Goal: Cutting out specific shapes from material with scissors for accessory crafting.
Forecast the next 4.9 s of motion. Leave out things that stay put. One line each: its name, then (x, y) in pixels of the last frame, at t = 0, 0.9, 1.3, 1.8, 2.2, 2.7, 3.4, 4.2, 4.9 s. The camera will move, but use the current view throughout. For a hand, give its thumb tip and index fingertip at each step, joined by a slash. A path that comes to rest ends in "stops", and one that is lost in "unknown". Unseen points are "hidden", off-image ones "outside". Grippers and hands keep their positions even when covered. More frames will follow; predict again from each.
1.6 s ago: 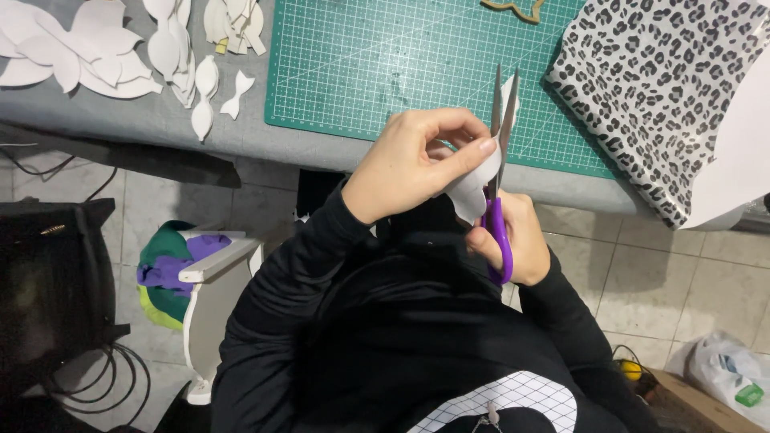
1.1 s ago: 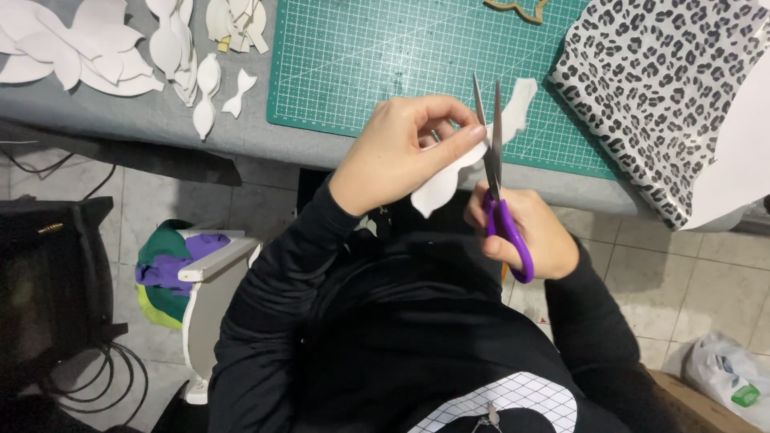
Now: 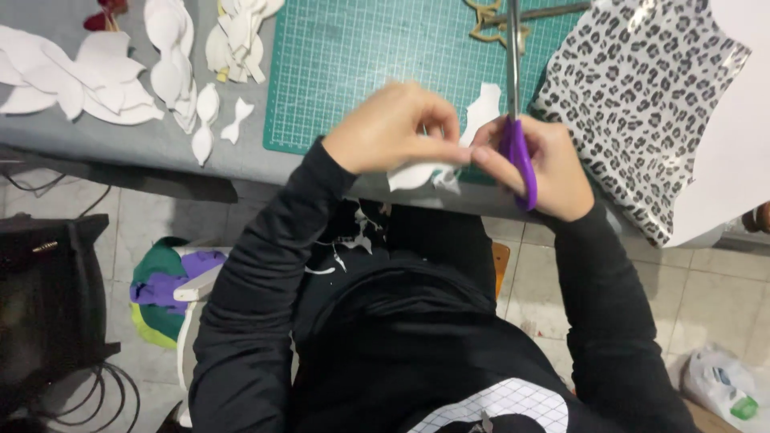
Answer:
purple-handled scissors: (515, 114) (530, 143) (525, 143) (478, 230) (467, 224) (471, 222) (476, 221) stops
white bow-shaped cutout: (423, 174) (454, 135) (453, 144) (445, 147) (448, 127) (457, 126) (465, 126) (469, 128) (473, 129)
left hand: (467, 159)/(447, 149) (446, 165)/(453, 141) (445, 166)/(445, 154) (439, 159)/(436, 152) (446, 167)/(443, 165) (454, 170)/(452, 164) (460, 172)/(458, 166) (467, 175)/(465, 164) (469, 165)/(468, 160)
right hand: (476, 156)/(480, 150) (471, 167)/(476, 166) (468, 166)/(474, 165) (462, 289)/(474, 263) (449, 275)/(462, 246) (452, 272)/(466, 248) (449, 269)/(467, 246) (458, 267)/(459, 247) (452, 266)/(464, 251)

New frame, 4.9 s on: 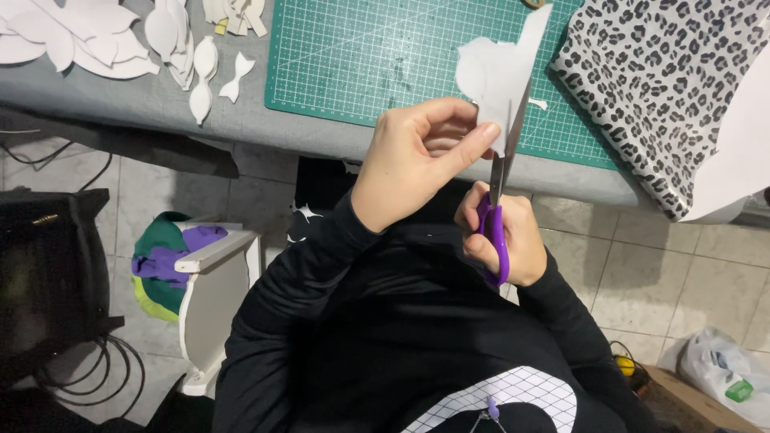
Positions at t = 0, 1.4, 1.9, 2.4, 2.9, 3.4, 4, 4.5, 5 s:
white bow-shaped cutout: (496, 94) (496, 106) (495, 107) (505, 112) (502, 120) (504, 128) (496, 136) stops
left hand: (489, 133)/(488, 129) (488, 144)/(482, 135) (486, 144)/(479, 133) (491, 144)/(488, 139) (485, 148)/(482, 144) (484, 150)/(481, 145) (482, 156)/(484, 147) (484, 149)/(481, 141) (482, 147)/(477, 143)
right hand: (467, 242)/(477, 229) (471, 242)/(475, 219) (471, 244)/(486, 227) (472, 249)/(488, 227) (479, 248)/(496, 226) (484, 256)/(506, 231) (483, 252)/(504, 225) (478, 251)/(500, 226) (454, 236)/(470, 214)

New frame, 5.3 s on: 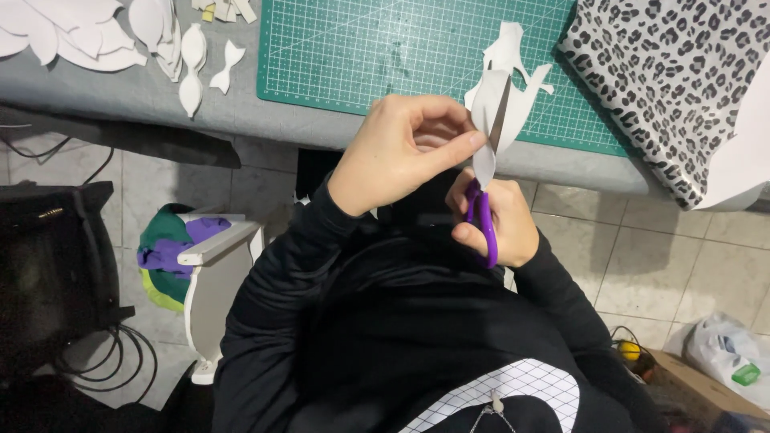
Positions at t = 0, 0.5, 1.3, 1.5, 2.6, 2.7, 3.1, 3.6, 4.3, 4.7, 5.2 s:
white bow-shaped cutout: (487, 126) (486, 131) (486, 125) (487, 123) (495, 134) (495, 136) (493, 138) (492, 142) (485, 144) stops
left hand: (477, 138)/(470, 133) (478, 143)/(473, 140) (482, 134)/(471, 127) (481, 128)/(477, 124) (486, 140)/(482, 136) (483, 139)/(479, 135) (483, 137)/(479, 129) (485, 137)/(485, 127) (481, 136)/(478, 128) (482, 126)/(482, 117) (487, 132)/(483, 121)
right hand: (451, 231)/(467, 209) (455, 236)/(468, 213) (451, 232)/(471, 212) (451, 233)/(472, 213) (464, 239)/(450, 193) (466, 239)/(450, 192) (468, 238)/(468, 216) (470, 238)/(468, 213) (470, 241)/(480, 221) (466, 239)/(474, 219) (475, 239)/(483, 218)

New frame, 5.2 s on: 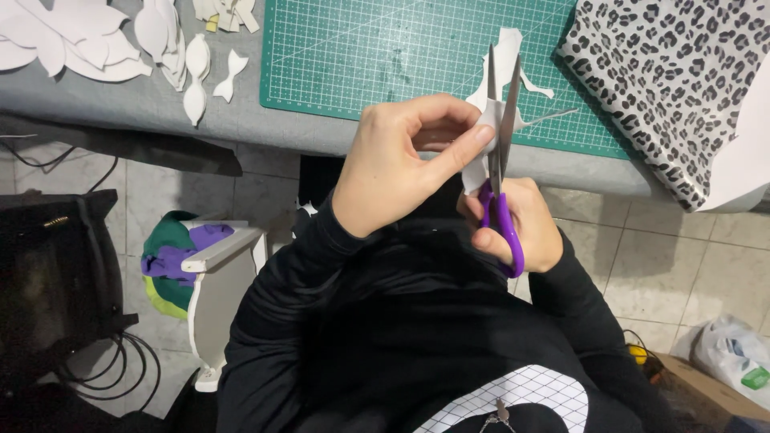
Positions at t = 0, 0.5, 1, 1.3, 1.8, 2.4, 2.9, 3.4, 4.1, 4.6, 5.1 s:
purple-handled scissors: (498, 183) (502, 186) (506, 180) (510, 180) (511, 179) (496, 177) (493, 172) (493, 171) (492, 129) (561, 90) (587, 104)
white bow-shaped cutout: (481, 150) (490, 142) (492, 138) (493, 137) (493, 145) (489, 152) (485, 146) (474, 127) (454, 93) (246, 83) (223, 48)
pointed white offcut: hidden hidden hidden hidden hidden hidden hidden (506, 120) (470, 92) (449, 74) (449, 74)
left hand: (485, 134)/(482, 124) (485, 131)/(484, 124) (488, 134)/(483, 132) (489, 136)/(484, 132) (491, 136)/(488, 132) (492, 132)/(488, 131) (487, 127)/(486, 128) (476, 117)/(467, 118) (454, 79)/(442, 87) (245, 54)/(247, 36) (245, 36)/(207, 3)
right hand: (476, 241)/(483, 220) (475, 246)/(491, 224) (482, 245)/(499, 216) (483, 245)/(509, 219) (481, 246)/(511, 220) (461, 234)/(478, 210) (456, 222)/(477, 207) (469, 228)/(484, 202) (481, 178)/(497, 177) (530, 126)/(530, 139) (555, 145)/(556, 153)

